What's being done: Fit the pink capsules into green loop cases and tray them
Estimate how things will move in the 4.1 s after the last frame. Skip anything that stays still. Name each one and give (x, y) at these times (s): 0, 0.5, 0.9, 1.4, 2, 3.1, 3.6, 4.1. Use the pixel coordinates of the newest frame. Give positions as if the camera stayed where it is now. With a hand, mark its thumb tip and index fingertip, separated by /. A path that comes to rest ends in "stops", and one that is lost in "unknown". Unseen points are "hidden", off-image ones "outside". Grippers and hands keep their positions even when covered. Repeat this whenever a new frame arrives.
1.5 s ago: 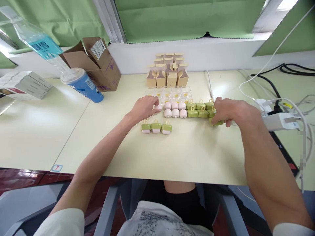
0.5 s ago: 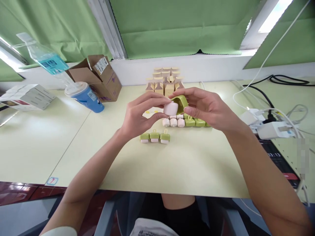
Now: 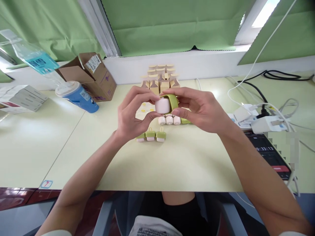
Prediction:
pink capsule: (162, 106) (159, 110) (157, 114) (158, 114) (151, 109) (173, 139) hidden hidden
green loop case: (172, 103) (162, 101) (160, 106) (165, 109) (160, 105) (172, 134) stops
left hand: (164, 115)/(159, 101) (167, 118)/(168, 106) (170, 119)/(166, 110) (166, 116)/(167, 107) (167, 117)/(163, 99) (159, 136)/(157, 134) (158, 135)/(154, 135) (155, 133)/(152, 137)
right hand: (171, 113)/(162, 93) (166, 111)/(163, 96) (163, 115)/(159, 100) (162, 115)/(159, 99) (163, 113)/(156, 96) (168, 133)/(175, 134) (168, 137)/(170, 133) (169, 137)/(170, 133)

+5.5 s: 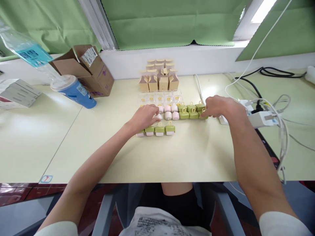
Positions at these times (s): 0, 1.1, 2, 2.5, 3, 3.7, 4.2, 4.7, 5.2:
pink capsule: (160, 117) (165, 100) (164, 100) (161, 101) (162, 106) (163, 108) (160, 106) (160, 107) (161, 108)
green loop case: (203, 115) (178, 91) (175, 92) (174, 96) (168, 98) (168, 102) (168, 102) (166, 103) (166, 105)
left hand: (159, 118)/(156, 117) (164, 108)/(169, 94) (168, 110)/(163, 96) (167, 115)/(155, 94) (172, 121)/(167, 104) (171, 120)/(165, 103) (171, 125)/(165, 103) (170, 121)/(165, 107) (171, 122)/(161, 105)
right hand: (203, 117)/(207, 114) (187, 90)/(180, 83) (179, 106)/(169, 84) (176, 109)/(165, 88) (170, 111)/(156, 93) (164, 108)/(150, 95) (168, 114)/(153, 96) (167, 117)/(157, 96) (164, 118)/(160, 96)

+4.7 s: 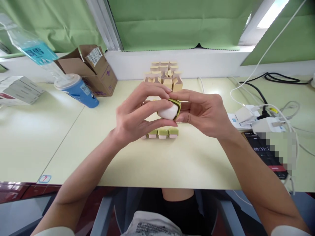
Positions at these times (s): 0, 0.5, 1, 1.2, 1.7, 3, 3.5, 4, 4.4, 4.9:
pink capsule: (168, 111) (165, 112) (165, 112) (164, 112) (168, 113) (188, 86) (185, 122) (184, 137) (186, 137) (187, 137)
green loop case: (175, 107) (176, 109) (177, 110) (176, 109) (175, 107) (200, 86) (186, 99) (186, 130) stops
left hand: (178, 126)/(174, 111) (179, 127)/(167, 108) (177, 124)/(173, 109) (178, 123)/(174, 110) (176, 121)/(178, 113) (175, 116)/(180, 82) (160, 101)/(162, 100) (149, 136)/(154, 125) (150, 135)/(156, 128) (152, 134)/(158, 129)
right hand: (175, 122)/(165, 99) (173, 122)/(168, 99) (176, 121)/(165, 97) (176, 119)/(167, 95) (175, 120)/(164, 98) (197, 91)/(191, 78) (181, 100)/(183, 94) (180, 129)/(181, 125) (183, 134)/(178, 127) (179, 134)/(174, 128)

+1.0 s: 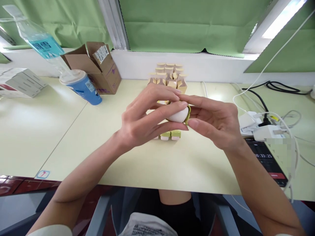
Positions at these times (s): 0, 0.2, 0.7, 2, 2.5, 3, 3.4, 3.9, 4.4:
pink capsule: (178, 115) (177, 114) (179, 115) (199, 90) (190, 125) (187, 139) (188, 139) (189, 140) (191, 140)
green loop case: (187, 113) (186, 112) (185, 110) (210, 91) (193, 103) (188, 133) (188, 133) (189, 135) (192, 136)
left hand: (186, 127)/(181, 111) (187, 126)/(184, 113) (184, 123)/(188, 115) (184, 118)/(193, 86) (168, 102)/(170, 102) (151, 137)/(157, 126) (153, 136)/(158, 129) (155, 135)/(161, 130) (153, 128)/(158, 119)
right hand: (186, 123)/(176, 100) (185, 121)/(179, 97) (182, 122)/(175, 101) (208, 95)/(201, 82) (189, 103)/(190, 98) (182, 131)/(184, 127) (185, 136)/(180, 130) (181, 136)/(176, 130) (192, 127)/(191, 118)

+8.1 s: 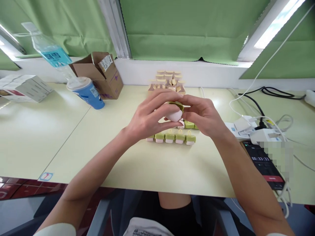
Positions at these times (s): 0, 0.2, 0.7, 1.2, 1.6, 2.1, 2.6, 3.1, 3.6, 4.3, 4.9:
pink capsule: (174, 115) (173, 116) (177, 115) (172, 115) (172, 116) (175, 113) (178, 117) hidden hidden (147, 152) hidden
green loop case: (178, 107) (179, 109) (181, 110) (178, 112) (180, 113) (183, 109) (186, 114) (185, 111) (150, 146) (147, 147) hidden
left hand: (184, 123)/(178, 114) (183, 119)/(178, 114) (182, 128)/(177, 109) (184, 129)/(179, 110) (187, 131)/(182, 116) (186, 123)/(183, 111) (189, 122)/(182, 114) (160, 127)/(157, 117) (142, 157)/(139, 141) (149, 150)/(148, 144) (163, 142)/(163, 133)
right hand: (177, 115)/(169, 101) (174, 114)/(168, 106) (176, 114)/(171, 109) (178, 117)/(171, 109) (179, 121)/(173, 105) (181, 116)/(175, 97) (182, 119)/(175, 103) (175, 115)/(175, 108) (143, 149)/(146, 141) (162, 144)/(158, 144) (174, 142)/(173, 130)

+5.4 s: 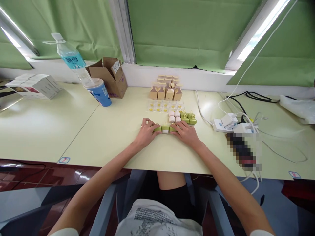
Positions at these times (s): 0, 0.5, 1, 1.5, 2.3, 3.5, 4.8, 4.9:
green loop case: (192, 121) (192, 121) (192, 121) (192, 121) (192, 121) hidden (200, 117) (204, 117)
left hand: (160, 131)/(161, 127) (159, 130)/(162, 123) (160, 131)/(161, 121) (149, 138)/(149, 131) (150, 139)/(143, 123) (151, 125)/(148, 120) (158, 133)/(155, 126) (162, 126)/(163, 123)
right hand: (171, 132)/(171, 126) (171, 133)/(171, 124) (173, 134)/(173, 123) (179, 133)/(180, 127) (180, 131)/(179, 123) (190, 123)/(187, 122) (197, 121)/(205, 111) (199, 121)/(206, 110)

